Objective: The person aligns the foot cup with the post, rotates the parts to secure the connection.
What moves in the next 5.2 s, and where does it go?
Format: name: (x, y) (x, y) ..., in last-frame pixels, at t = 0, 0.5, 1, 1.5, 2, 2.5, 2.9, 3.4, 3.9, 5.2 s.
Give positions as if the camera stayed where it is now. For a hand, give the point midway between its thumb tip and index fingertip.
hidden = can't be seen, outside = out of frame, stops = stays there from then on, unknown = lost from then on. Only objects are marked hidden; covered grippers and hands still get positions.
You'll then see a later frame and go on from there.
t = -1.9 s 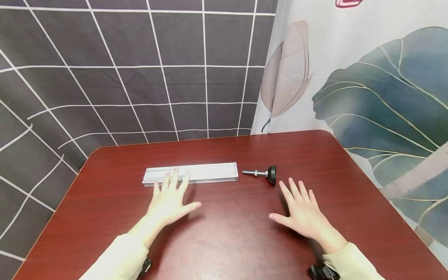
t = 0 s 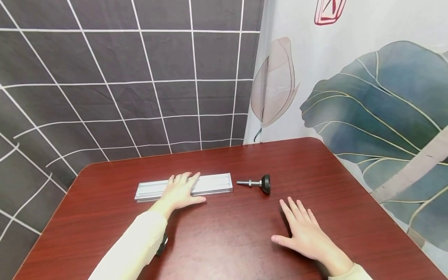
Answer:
silver aluminum post: (190, 187) (190, 187) (190, 187) (190, 187) (188, 187) (188, 188) (187, 190) (188, 194) (191, 203) (199, 210)
left hand: (205, 187) (206, 185) (207, 185) (206, 187) (205, 188) (204, 190) (202, 190) (200, 194) (201, 204) (206, 214)

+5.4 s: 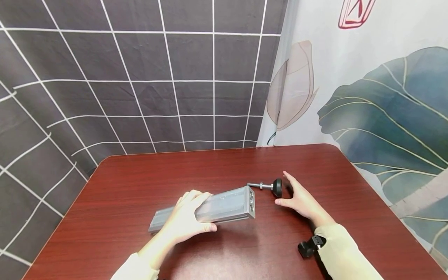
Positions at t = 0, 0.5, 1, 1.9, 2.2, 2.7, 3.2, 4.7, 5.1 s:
black foot cup with threaded stem: (272, 187) (272, 187) (273, 186) (284, 182) (290, 182) (287, 186) (283, 188) (284, 192) (283, 194)
right hand: (283, 187) (281, 187) (280, 186) (292, 178) (299, 177) (297, 181) (292, 184) (296, 183) (303, 195)

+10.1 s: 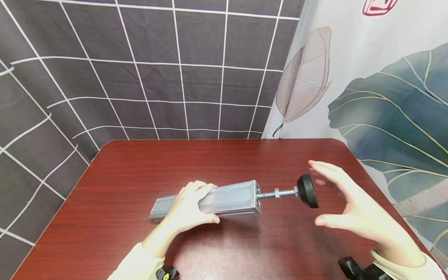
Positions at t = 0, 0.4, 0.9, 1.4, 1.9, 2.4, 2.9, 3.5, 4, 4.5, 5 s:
right hand: (316, 196) (316, 205) (313, 206) (312, 201) (311, 195) (313, 193) (315, 207) (312, 198) (311, 193) (318, 192) (317, 202)

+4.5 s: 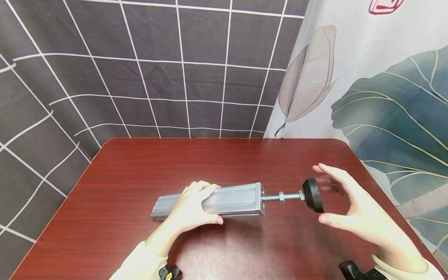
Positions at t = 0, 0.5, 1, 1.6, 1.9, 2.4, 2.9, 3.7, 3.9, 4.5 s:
right hand: (321, 193) (321, 203) (317, 204) (314, 198) (313, 193) (313, 189) (323, 200) (319, 196) (318, 193) (322, 200)

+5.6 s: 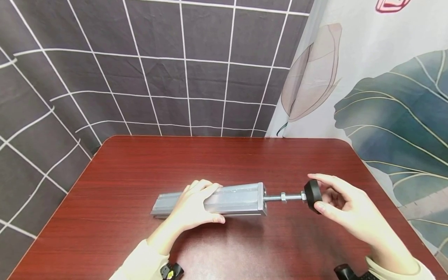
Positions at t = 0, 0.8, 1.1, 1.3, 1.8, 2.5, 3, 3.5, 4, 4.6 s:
right hand: (317, 192) (323, 204) (320, 206) (320, 200) (319, 189) (319, 207) (317, 192) (316, 188) (324, 203) (318, 200)

